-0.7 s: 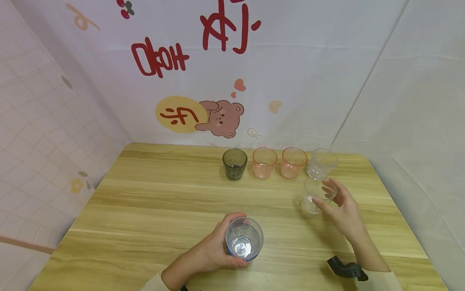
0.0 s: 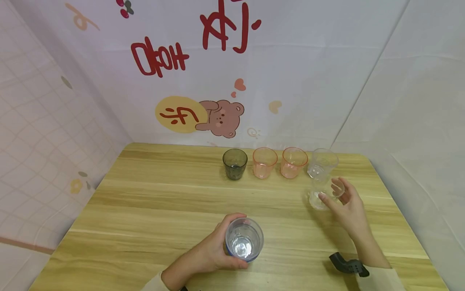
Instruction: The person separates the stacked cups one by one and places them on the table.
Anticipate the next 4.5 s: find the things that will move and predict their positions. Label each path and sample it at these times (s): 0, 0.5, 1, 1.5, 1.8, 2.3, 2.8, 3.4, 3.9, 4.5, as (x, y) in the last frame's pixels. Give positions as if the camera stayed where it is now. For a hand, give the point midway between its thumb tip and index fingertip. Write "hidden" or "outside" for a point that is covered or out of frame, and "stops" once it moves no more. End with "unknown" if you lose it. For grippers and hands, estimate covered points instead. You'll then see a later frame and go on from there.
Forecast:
right hand: (333, 186) (337, 185) (341, 187) (352, 185) (355, 183) (352, 183) (328, 190) (310, 195) (301, 199) (287, 206)

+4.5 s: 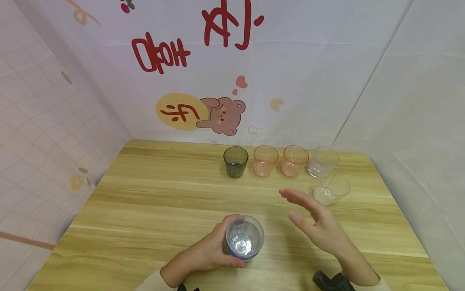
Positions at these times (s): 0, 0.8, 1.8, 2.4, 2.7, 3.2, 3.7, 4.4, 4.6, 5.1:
right hand: (288, 205) (275, 210) (262, 220) (257, 225) (254, 228) (250, 235) (249, 236) (247, 239) stops

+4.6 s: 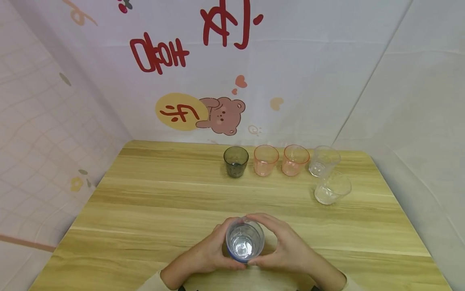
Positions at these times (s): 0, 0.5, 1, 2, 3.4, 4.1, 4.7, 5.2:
clear plastic cup: (245, 238) (244, 239) (244, 237) (257, 223) (291, 197) (295, 193) (297, 190) (299, 187)
right hand: (247, 240) (246, 241) (245, 238) (261, 226) (296, 194) (300, 189) (302, 185) (304, 184)

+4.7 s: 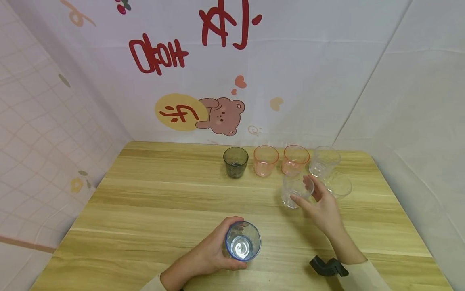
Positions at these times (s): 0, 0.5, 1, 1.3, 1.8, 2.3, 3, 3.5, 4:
blue translucent cup: (243, 242) (243, 242) (243, 241) (244, 239) (250, 218) (257, 198) (264, 187) stops
left hand: (245, 243) (245, 243) (246, 242) (246, 240) (252, 218) (260, 197) (266, 183) (268, 183) (263, 184)

